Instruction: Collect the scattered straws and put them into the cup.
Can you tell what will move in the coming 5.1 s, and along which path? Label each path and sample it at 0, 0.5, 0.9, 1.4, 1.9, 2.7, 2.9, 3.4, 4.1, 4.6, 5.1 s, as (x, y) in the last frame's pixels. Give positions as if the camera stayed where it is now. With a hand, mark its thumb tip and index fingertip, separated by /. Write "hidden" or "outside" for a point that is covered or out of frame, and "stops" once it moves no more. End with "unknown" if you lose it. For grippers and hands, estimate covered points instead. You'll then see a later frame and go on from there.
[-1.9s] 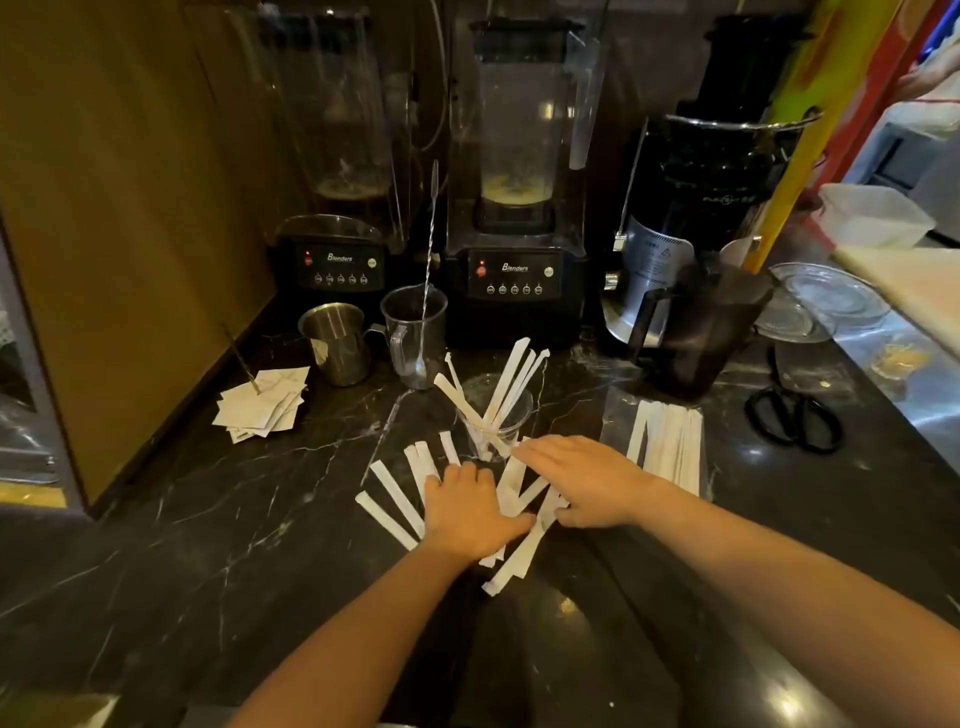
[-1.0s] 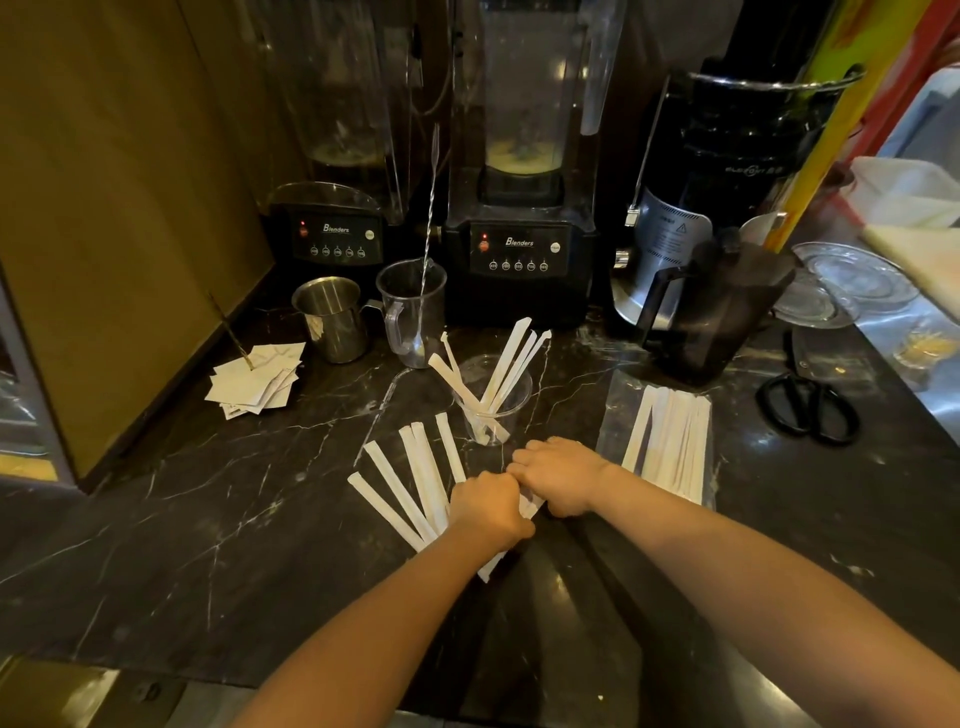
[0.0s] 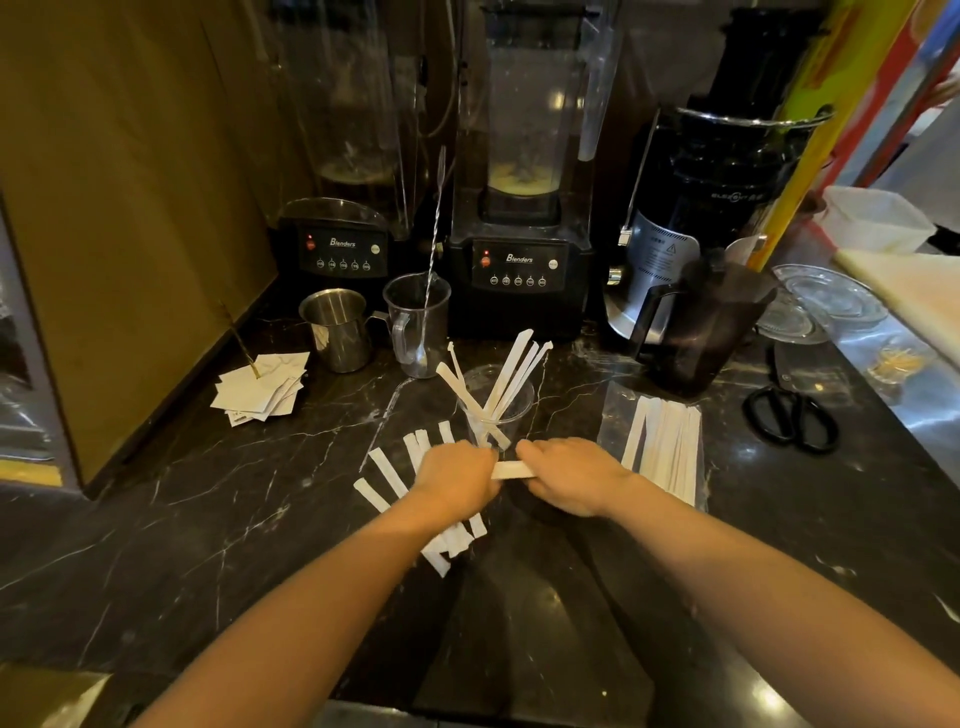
bunch of paper-wrapped straws: (511, 470) (435, 367) (365, 404) (314, 447) (296, 464) (302, 470) (304, 466) (336, 407) (374, 388) (447, 308) (498, 318)
left hand: (499, 466)/(489, 457) (436, 377)/(387, 296) (388, 351)/(403, 345) (348, 353)/(344, 393) (337, 377)/(333, 412) (339, 387)/(335, 421) (338, 386)/(335, 418) (359, 366)/(384, 370) (415, 341)/(416, 358) (505, 265)/(481, 281) (541, 308)/(527, 281)
right hand: (516, 471)/(517, 455) (470, 402)/(477, 391) (371, 429)/(372, 448) (355, 463)/(375, 440) (394, 515)/(463, 464) (432, 509)/(435, 488) (427, 503)/(435, 486) (361, 417)/(354, 418) (381, 406)/(391, 398) (432, 352)/(432, 320) (483, 353)/(492, 312)

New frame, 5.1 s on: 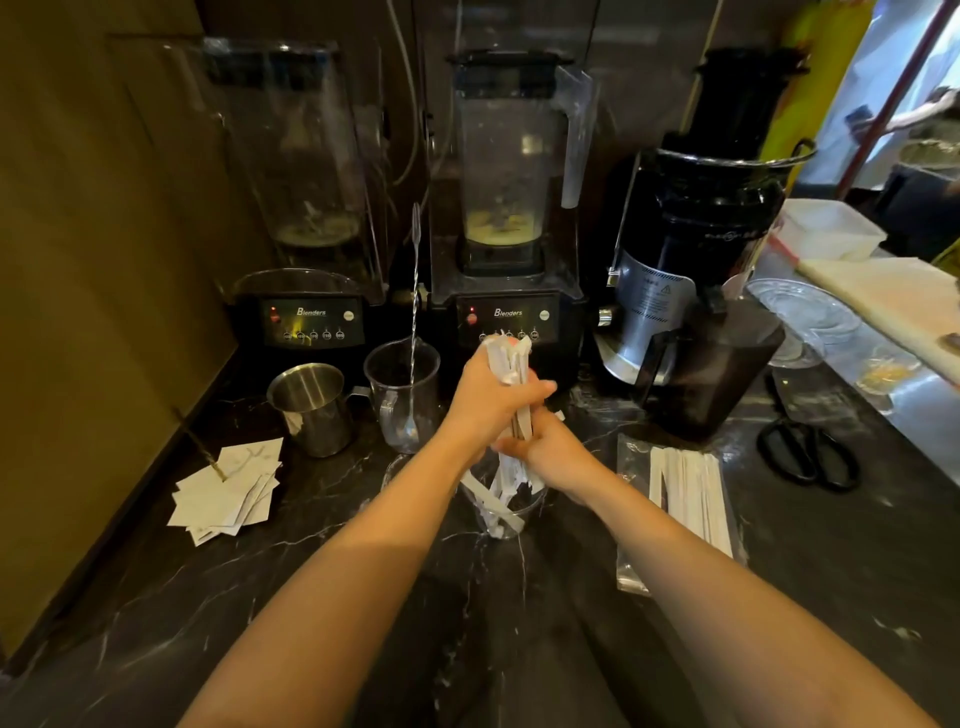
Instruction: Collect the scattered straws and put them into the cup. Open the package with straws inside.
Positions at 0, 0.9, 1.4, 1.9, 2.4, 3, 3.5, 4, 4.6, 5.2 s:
bunch of paper-wrapped straws: (513, 413) (504, 486) (560, 490) stops
clear plastic zip bag: (679, 503) (679, 503) (679, 503) (679, 503) (671, 517) (670, 519) (664, 494) (643, 547) (638, 550) (640, 564)
batch of white wrapped straws: (690, 498) (690, 498) (690, 498) (690, 498) (690, 498) (691, 517) (679, 511) (674, 567) (653, 573) (654, 592)
left hand: (551, 383)/(532, 353) (509, 419)/(515, 400) (537, 404)/(530, 347) (662, 464)/(656, 398) (650, 556)/(612, 507) (637, 547)/(643, 548) (670, 457)/(665, 436) (659, 497)/(648, 498) (682, 478)/(682, 504) (681, 478)/(686, 517)
right hand: (488, 436)/(491, 384) (496, 435)/(501, 383) (516, 425)/(542, 351) (655, 457)/(700, 396) (697, 553)/(756, 518) (689, 563)/(716, 553) (690, 508)/(720, 518) (701, 485)/(710, 507) (662, 492)/(686, 478) (643, 503)/(662, 515)

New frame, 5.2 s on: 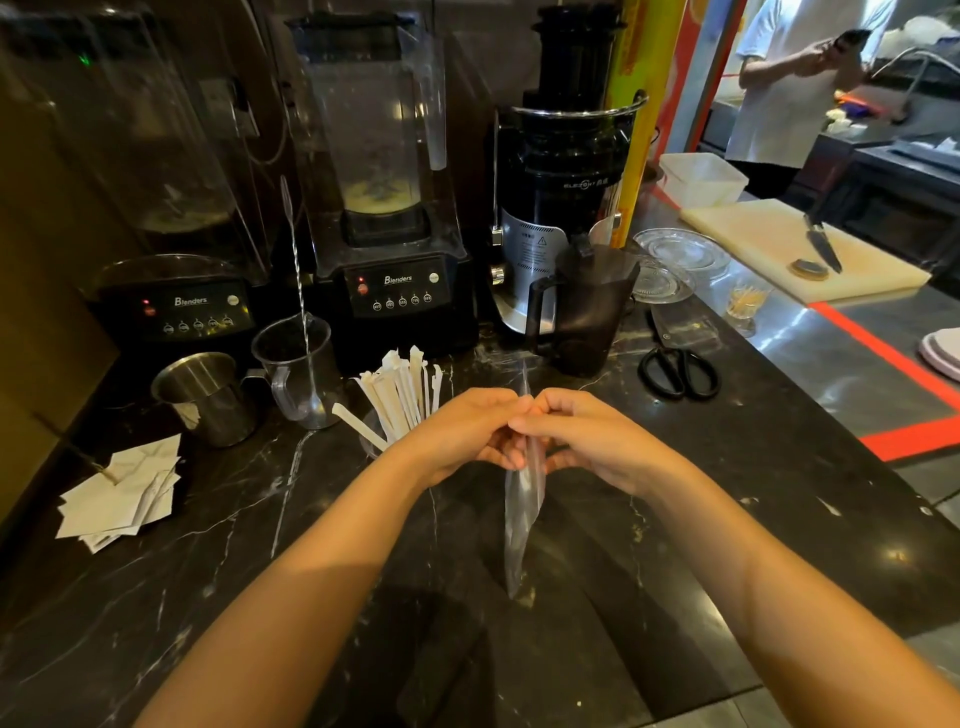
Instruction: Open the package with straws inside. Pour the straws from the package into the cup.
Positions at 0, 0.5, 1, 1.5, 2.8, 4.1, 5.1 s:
clear plastic zip bag: (522, 480) (517, 484) (514, 484) (518, 466) (505, 451) (383, 333) (371, 343)
batch of white wrapped straws: (522, 495) (517, 505) (514, 506) (518, 481) (495, 461) (400, 319) (394, 398)
left hand: (535, 395)/(541, 427) (538, 408)/(544, 446) (525, 406)/(532, 434) (521, 408)/(535, 423) (502, 371)/(495, 364) (387, 314)/(390, 273) (368, 327)/(368, 286)
right hand: (503, 421)/(520, 428) (516, 426)/(516, 444) (514, 419)/(508, 439) (532, 407)/(533, 424) (583, 384)/(540, 436) (389, 282)/(383, 259) (387, 311)/(380, 266)

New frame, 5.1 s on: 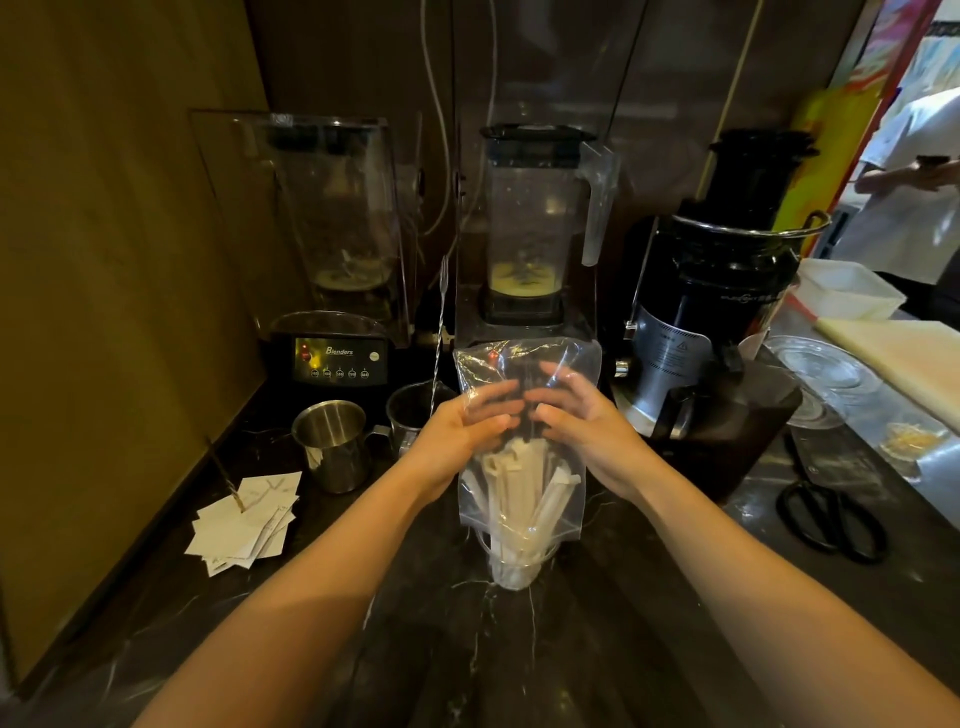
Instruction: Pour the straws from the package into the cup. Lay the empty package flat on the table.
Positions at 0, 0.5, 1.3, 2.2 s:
clear plastic zip bag: (525, 443) (548, 372) (711, 402) (658, 577)
left hand: (512, 418)/(522, 379) (519, 338)/(542, 319) (661, 438)/(628, 345) (643, 624)/(614, 565)
right hand: (534, 405)/(534, 360) (580, 368)/(576, 343) (769, 423)/(756, 425) (707, 612)/(705, 595)

